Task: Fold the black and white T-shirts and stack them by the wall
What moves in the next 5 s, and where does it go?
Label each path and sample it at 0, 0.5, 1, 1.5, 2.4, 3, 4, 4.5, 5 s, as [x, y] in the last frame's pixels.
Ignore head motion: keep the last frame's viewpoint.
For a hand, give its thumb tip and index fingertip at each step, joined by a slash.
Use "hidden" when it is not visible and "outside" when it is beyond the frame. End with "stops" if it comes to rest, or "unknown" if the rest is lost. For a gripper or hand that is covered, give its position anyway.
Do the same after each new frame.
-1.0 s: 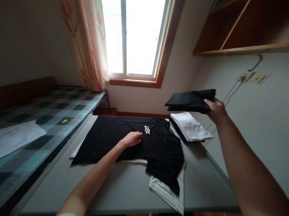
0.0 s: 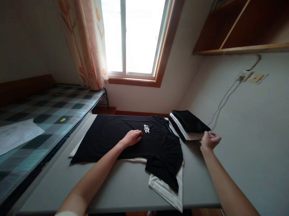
black T-shirt with white and yellow print: [133, 138] [133, 138] [133, 138] [132, 137] [133, 128] stops
white T-shirt: [165, 191] [165, 191] [165, 191] [164, 188] [157, 161] [156, 161] [156, 159] stops
left hand: [141, 138]/[142, 136] [135, 132]/[133, 126] [107, 132]/[103, 126] [99, 137]/[96, 130] [102, 125]/[99, 121] [106, 125]/[105, 122] [114, 130]/[113, 125] [114, 130]/[113, 125] [118, 132]/[119, 130]
right hand: [204, 130]/[207, 131] [163, 140]/[162, 135] [167, 145]/[168, 137] [167, 142]/[168, 135] [162, 129]/[163, 125] [155, 131]/[156, 126] [158, 131]/[156, 129] [158, 133]/[157, 130] [159, 133]/[157, 131]

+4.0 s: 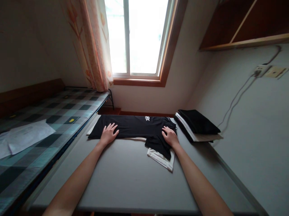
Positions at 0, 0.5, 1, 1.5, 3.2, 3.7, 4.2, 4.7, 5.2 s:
left hand: [118, 130]/[117, 125] [118, 131]/[118, 126] [123, 133]/[123, 130] [125, 134]/[126, 135] stops
right hand: [163, 132]/[161, 129] [163, 134]/[162, 130] [164, 134]/[162, 131] [168, 134]/[166, 133] [169, 138]/[172, 130] [172, 131]/[173, 131] [172, 130]/[170, 128] [168, 135]/[165, 132] [169, 141]/[165, 133]

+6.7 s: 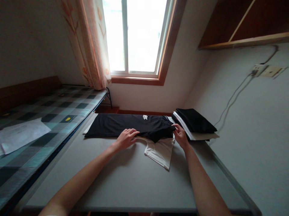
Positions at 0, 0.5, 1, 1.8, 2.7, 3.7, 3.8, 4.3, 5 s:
left hand: [136, 139]/[140, 133] [147, 138]/[150, 136] [149, 131]/[146, 136] [143, 132]/[145, 129] [147, 134]/[147, 132] [148, 138]/[147, 138] [148, 138]/[146, 138] [124, 134]/[127, 134] [98, 134]/[100, 134]
right hand: [171, 127]/[171, 128] [170, 126]/[170, 127] [166, 129]/[165, 131] [163, 130]/[164, 123] [170, 130]/[169, 131] [172, 131]/[170, 130] [172, 131]/[170, 130] [172, 131]/[171, 130] [168, 133]/[166, 130]

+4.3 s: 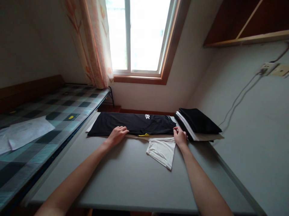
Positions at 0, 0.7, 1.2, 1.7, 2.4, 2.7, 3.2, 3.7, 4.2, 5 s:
left hand: [126, 133]/[128, 133] [100, 133]/[102, 133] [99, 132]/[100, 133] [91, 125]/[93, 124] [95, 127]/[98, 126] [96, 129]/[99, 130] [91, 128]/[94, 126] [89, 135]/[93, 136] [89, 134]/[93, 133] [87, 139]/[88, 137]
right hand: [175, 131]/[173, 130] [171, 133]/[168, 130] [162, 134]/[159, 133] [166, 131]/[162, 130] [167, 130]/[162, 128] [167, 131]/[163, 130] [174, 131]/[169, 128] [174, 135]/[169, 133] [175, 135]/[169, 133] [177, 136]/[173, 135]

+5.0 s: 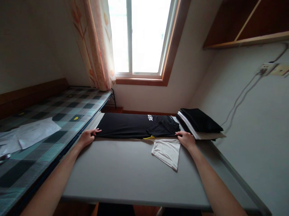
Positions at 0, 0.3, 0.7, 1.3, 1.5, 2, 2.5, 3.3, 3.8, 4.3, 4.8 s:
black T-shirt with white and yellow print: [138, 126] [137, 129] [136, 133] [136, 127] stops
left hand: [93, 138]/[94, 136] [88, 144]/[88, 143] [83, 144]/[81, 144] [99, 122]/[98, 123] [100, 123]/[98, 126] [98, 121]/[96, 124] [100, 126]/[97, 123] [99, 126]/[97, 126] [97, 126]/[97, 126] [121, 128]/[121, 123] unknown
right hand: [179, 135]/[175, 135] [182, 143]/[178, 142] [186, 150]/[181, 150] [174, 127]/[173, 127] [175, 127]/[174, 128] [176, 128]/[176, 131] [175, 129]/[177, 131] [176, 129]/[177, 131] [162, 132]/[164, 127] [160, 134]/[162, 128] [164, 132]/[167, 127]

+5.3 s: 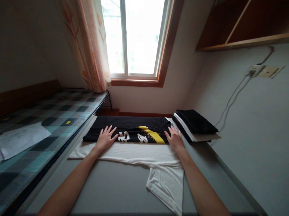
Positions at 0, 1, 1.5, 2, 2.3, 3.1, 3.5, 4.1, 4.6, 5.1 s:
black T-shirt with white and yellow print: [132, 130] [132, 130] [133, 130] [133, 129] [133, 130] [132, 130] [131, 132] [130, 138] stops
white T-shirt: [152, 158] [152, 158] [152, 158] [152, 158] [152, 158] [152, 158] [152, 161] [151, 176] stops
left hand: [118, 135]/[116, 128] [120, 142]/[120, 130] [122, 140]/[124, 140] [122, 138]/[122, 139] [117, 139]/[121, 138] [85, 144]/[94, 137] [79, 147]/[89, 142] [82, 153]/[83, 149] [105, 136]/[104, 129] [105, 135]/[105, 130]
right hand: [165, 132]/[168, 128] [158, 137]/[159, 130] [153, 142]/[152, 139] [150, 142]/[147, 139] [156, 140]/[148, 137] [177, 143]/[169, 138] [181, 146]/[172, 142] [177, 156]/[174, 154] [161, 140]/[160, 133] [163, 139]/[162, 134]

